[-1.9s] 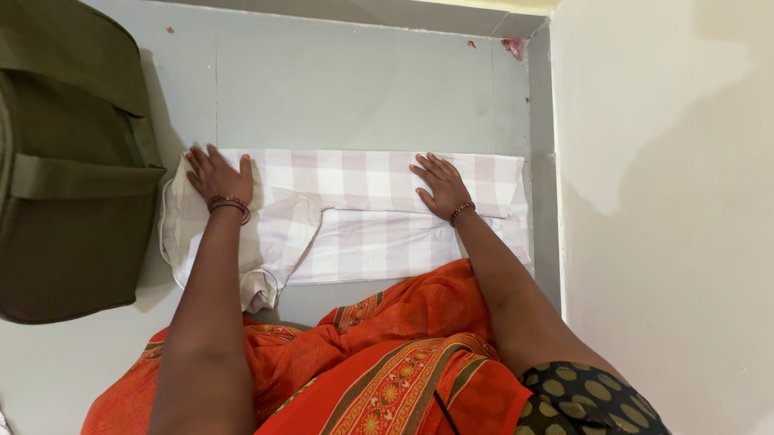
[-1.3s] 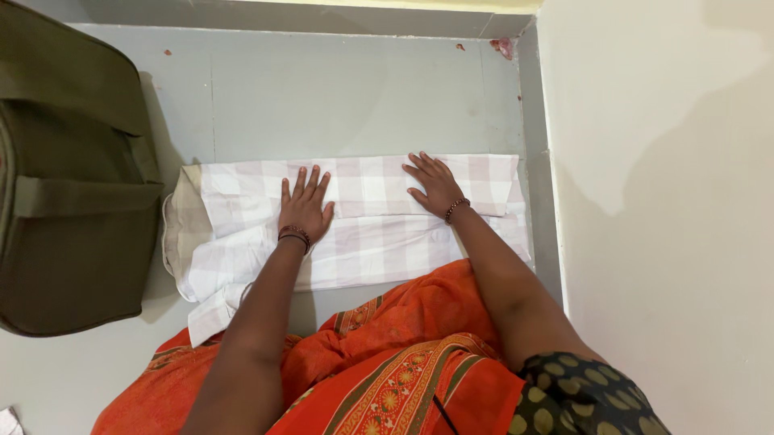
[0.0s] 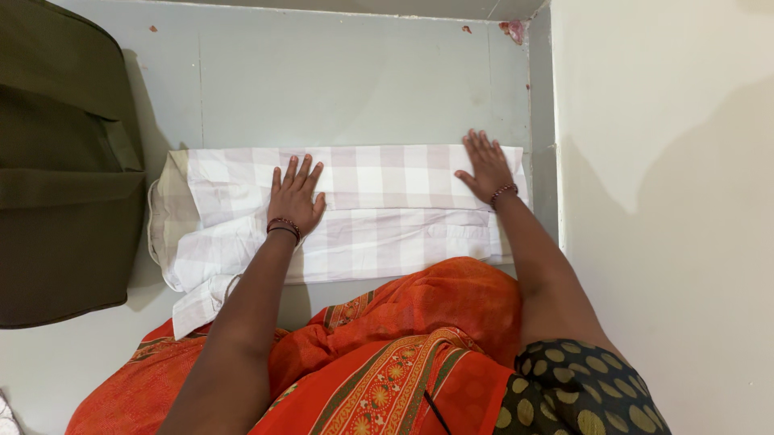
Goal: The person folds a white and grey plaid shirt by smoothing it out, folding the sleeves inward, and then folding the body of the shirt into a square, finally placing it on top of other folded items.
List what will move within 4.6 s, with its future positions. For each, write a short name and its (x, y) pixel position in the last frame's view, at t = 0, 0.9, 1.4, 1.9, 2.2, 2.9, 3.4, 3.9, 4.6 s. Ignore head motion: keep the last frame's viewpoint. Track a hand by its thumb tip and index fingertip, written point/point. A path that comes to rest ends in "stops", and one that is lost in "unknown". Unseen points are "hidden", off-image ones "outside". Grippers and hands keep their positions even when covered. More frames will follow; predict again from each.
left hand: (321, 194)/(319, 163) (319, 195)/(317, 164) (306, 186)/(293, 159) (281, 181)/(254, 155) (268, 174)/(236, 150) (246, 162)/(217, 137) (240, 159)/(205, 135) (316, 185)/(297, 155) (312, 184)/(295, 152)
right hand: (454, 172)/(465, 136) (371, 195)/(365, 162) stops

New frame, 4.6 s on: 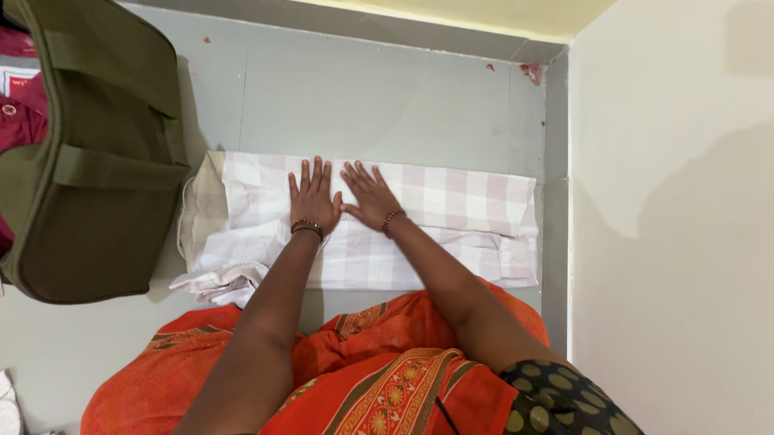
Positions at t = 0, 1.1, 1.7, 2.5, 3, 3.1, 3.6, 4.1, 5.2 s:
left hand: (339, 192)/(326, 160) (340, 191)/(327, 160) (340, 191)/(328, 159) (340, 192)/(328, 160) (341, 192)/(328, 160) (340, 192)/(328, 161) (341, 192)/(327, 161) (316, 182)/(281, 160) (249, 234)/(237, 197)
right hand: (342, 207)/(343, 171) (477, 176)/(498, 150) (498, 177)/(524, 154) (483, 187)/(504, 159) (417, 197)/(421, 165) (401, 206)/(405, 176) (461, 216)/(468, 189) stops

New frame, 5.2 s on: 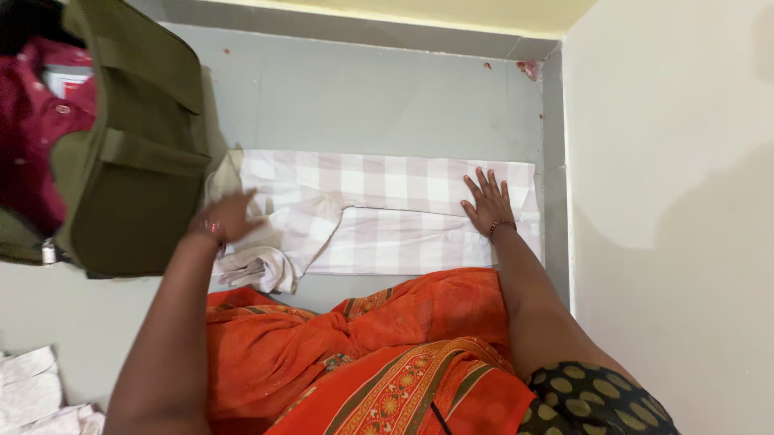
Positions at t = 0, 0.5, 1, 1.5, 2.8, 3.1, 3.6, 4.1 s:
white and grey plaid shirt: (373, 215) (372, 208) (374, 219) (373, 204) (371, 193) (373, 214) (363, 221) (373, 200)
left hand: (262, 220)/(252, 187) (220, 252)/(213, 245) (322, 269)/(331, 259) (300, 241)/(306, 226) (319, 263)/(322, 250) (285, 212)/(291, 193) (256, 217)/(275, 180) (257, 186)/(257, 160)
right hand: (462, 201)/(466, 176) (441, 203)/(447, 183) (352, 286)/(356, 242) (443, 191)/(444, 193) (530, 187)/(538, 184) (467, 249)/(467, 227) (466, 370)/(461, 374) (543, 179)/(549, 171)

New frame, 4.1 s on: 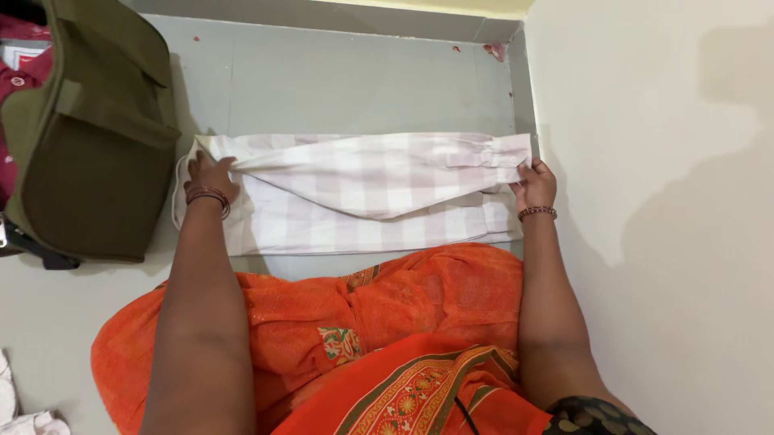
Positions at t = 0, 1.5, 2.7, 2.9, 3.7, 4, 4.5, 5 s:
left hand: (233, 186)/(233, 160) (228, 134)/(211, 120) (347, 166)/(323, 134) (346, 164)/(322, 133) (274, 150)/(261, 138) (251, 135)/(245, 133) (257, 134)/(248, 135) (235, 112)/(232, 104)
right hand: (517, 167)/(522, 159) (505, 172)/(507, 167) (466, 167)/(469, 144) (432, 177)/(434, 152) (435, 177)/(436, 154) stops

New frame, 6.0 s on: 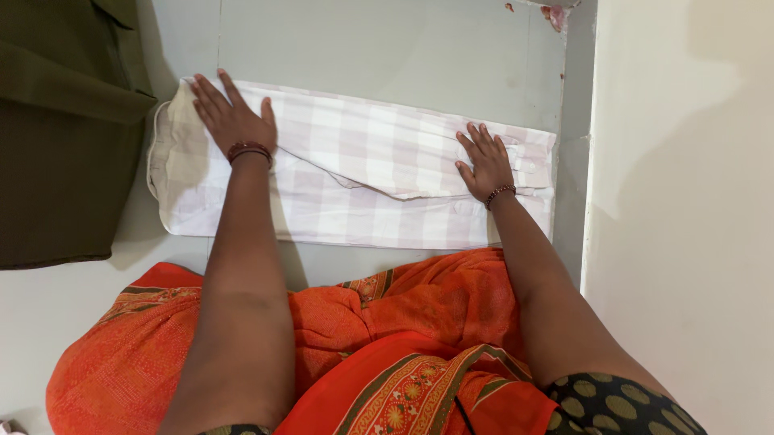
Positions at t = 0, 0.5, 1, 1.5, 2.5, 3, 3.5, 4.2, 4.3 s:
left hand: (267, 99)/(216, 71) (318, 87)/(279, 52) (398, 166)/(385, 127) (395, 163)/(384, 125) (394, 164)/(384, 126) (392, 164)/(383, 125) (393, 163)/(382, 124) (330, 129)/(298, 97) (308, 119)/(272, 87)
right hand: (458, 163)/(459, 135) (458, 163)/(459, 136) (453, 164)/(455, 136) (393, 162)/(399, 128) (440, 151)/(454, 118) (450, 142)/(461, 114) (408, 157)/(422, 122) stops

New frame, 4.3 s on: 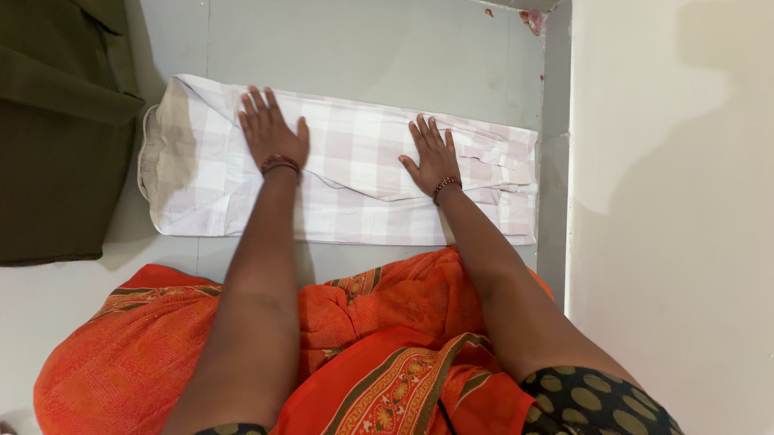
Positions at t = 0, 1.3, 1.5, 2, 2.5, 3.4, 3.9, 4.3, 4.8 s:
left hand: (301, 119)/(265, 88) (347, 141)/(328, 107) (347, 140)/(328, 107) (347, 142)/(329, 108) (348, 142)/(330, 108) (348, 135)/(309, 102) (299, 115)/(247, 93) (273, 101)/(216, 81) (227, 87)/(169, 78)
right hand: (400, 157)/(412, 122) (394, 154)/(406, 121) (397, 152)/(411, 119) (469, 146)/(489, 122) (475, 141)/(501, 117) (397, 148)/(407, 118) stops

